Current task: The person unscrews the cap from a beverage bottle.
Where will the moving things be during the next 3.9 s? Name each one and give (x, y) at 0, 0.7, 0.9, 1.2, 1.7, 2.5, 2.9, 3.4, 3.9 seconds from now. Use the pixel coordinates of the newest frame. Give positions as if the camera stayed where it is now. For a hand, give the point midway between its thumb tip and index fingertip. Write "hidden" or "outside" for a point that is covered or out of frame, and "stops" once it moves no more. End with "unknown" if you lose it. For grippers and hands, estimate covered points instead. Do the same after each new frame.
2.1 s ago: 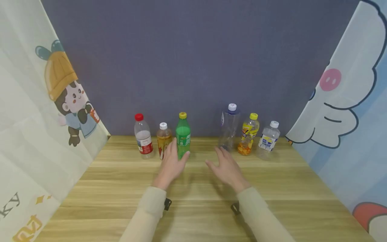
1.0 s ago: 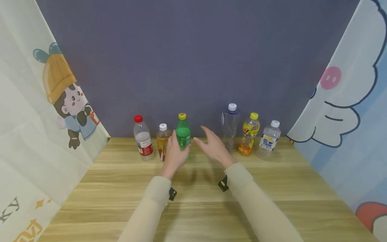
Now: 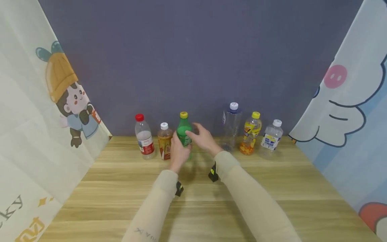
green plastic soda bottle: (184, 135) (188, 134) (189, 134) (193, 134) (198, 136) (203, 144) (205, 147) stops
yellow cap of the green bottle: (184, 115) (187, 115) (188, 115) (195, 115) (208, 116) (220, 129) (223, 132) (226, 134) (222, 134)
left hand: (185, 137) (189, 144) (190, 144) (193, 145) (196, 146) (197, 156) (198, 159) (199, 160) (194, 159)
right hand: (191, 127) (188, 128) (189, 128) (193, 129) (198, 131) (202, 140) (203, 144) (205, 145) (210, 144)

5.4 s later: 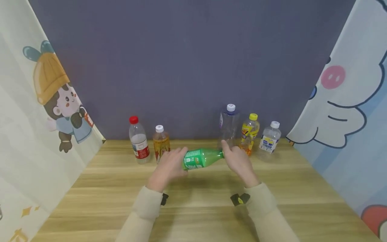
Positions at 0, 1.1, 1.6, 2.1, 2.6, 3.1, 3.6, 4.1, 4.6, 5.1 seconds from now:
left hand: (189, 163) (189, 165) (190, 169) (189, 171) (190, 173) (190, 173) stops

